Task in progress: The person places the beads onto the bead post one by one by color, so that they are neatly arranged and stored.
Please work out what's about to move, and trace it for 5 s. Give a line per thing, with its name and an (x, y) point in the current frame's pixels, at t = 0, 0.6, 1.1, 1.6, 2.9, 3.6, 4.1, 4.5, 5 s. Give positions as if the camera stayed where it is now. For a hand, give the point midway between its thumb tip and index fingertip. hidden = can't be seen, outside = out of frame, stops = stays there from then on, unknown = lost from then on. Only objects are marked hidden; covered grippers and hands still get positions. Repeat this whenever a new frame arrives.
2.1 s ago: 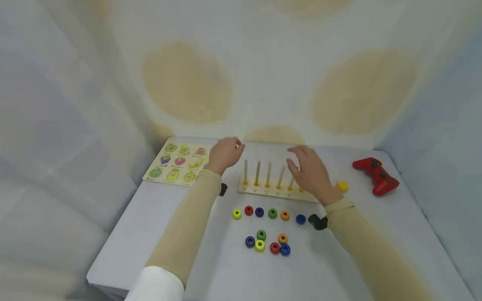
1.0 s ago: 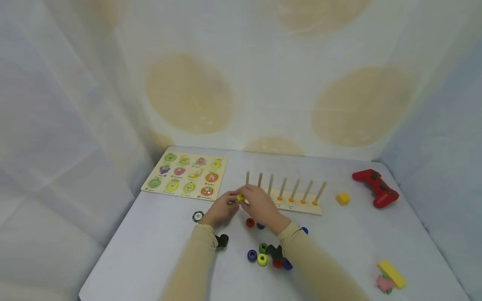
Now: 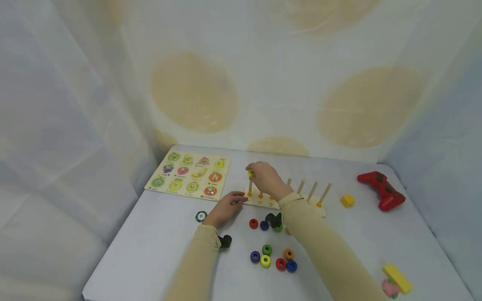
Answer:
yellow bead: (251, 174) (250, 191) stops
yellow bead: (265, 261) (265, 261) (265, 261) (265, 261) (251, 176) (250, 188) stops
red bead: (254, 223) (254, 223) (254, 223) (254, 223) (254, 223) (254, 223) (253, 221) (266, 174) (265, 170)
right hand: (249, 173) (257, 183) (271, 239) (265, 257) (253, 170) (263, 201) (252, 221) (264, 177) (264, 171)

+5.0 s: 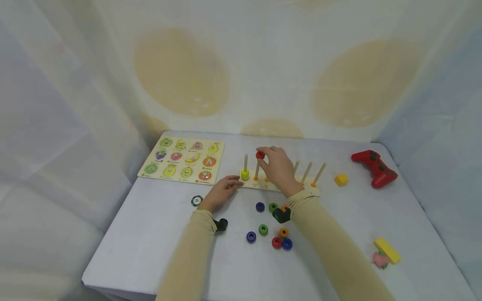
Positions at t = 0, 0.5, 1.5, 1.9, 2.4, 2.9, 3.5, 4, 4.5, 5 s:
red bead: (260, 155) (256, 178) stops
red bead: (277, 242) (277, 242) (277, 242) (277, 214) (260, 157) (258, 164) (256, 174) stops
dark purple bead: (251, 237) (251, 237) (251, 237) (251, 237) (251, 237) (251, 237) (251, 237) (250, 237) (271, 174) (271, 158)
right hand: (258, 156) (262, 158) (276, 244) (276, 215) (260, 157) (260, 157) (250, 217) (247, 237) (268, 175) (269, 157)

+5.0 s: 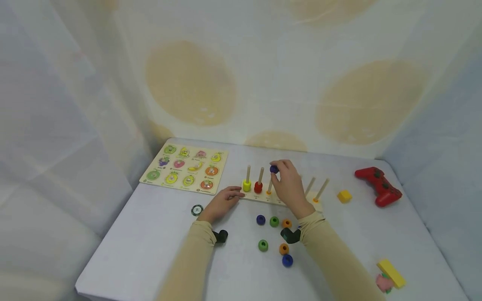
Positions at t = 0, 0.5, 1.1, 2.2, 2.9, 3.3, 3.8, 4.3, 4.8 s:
dark purple bead: (274, 169) (269, 190) stops
dark purple bead: (261, 220) (261, 220) (261, 220) (274, 169) (270, 186) stops
green bead: (274, 222) (274, 222) (274, 222) (274, 222) (274, 222) (274, 220) (286, 188) (289, 174) (282, 186)
right hand: (272, 168) (273, 169) (260, 222) (274, 169) (278, 176) (270, 220) (282, 189) (287, 175) (280, 185)

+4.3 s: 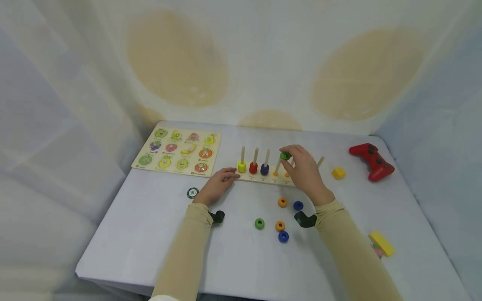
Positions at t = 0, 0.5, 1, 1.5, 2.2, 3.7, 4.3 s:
green bead: (285, 156) (277, 168) (284, 155) (286, 151) (276, 176) stops
green bead: (259, 224) (259, 224) (259, 224) (259, 224) (259, 224) (283, 154) (277, 172)
right hand: (282, 157) (275, 167) (282, 153) (283, 150) (280, 152) (281, 155) (281, 194)

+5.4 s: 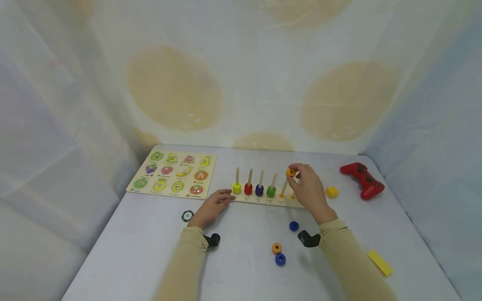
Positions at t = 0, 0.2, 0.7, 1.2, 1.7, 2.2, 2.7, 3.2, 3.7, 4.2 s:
orange bead: (291, 173) (290, 173) (282, 195) stops
orange bead: (276, 248) (276, 248) (276, 248) (276, 247) (283, 203) (290, 173) (283, 191) stops
blue bead: (294, 226) (294, 226) (294, 226) (294, 226) (294, 226) (294, 226) (294, 226) (295, 221) (304, 174) (303, 173)
right hand: (289, 173) (288, 173) (288, 181) (272, 245) (282, 200) (286, 171) (296, 190) (292, 220) (302, 175) (302, 174)

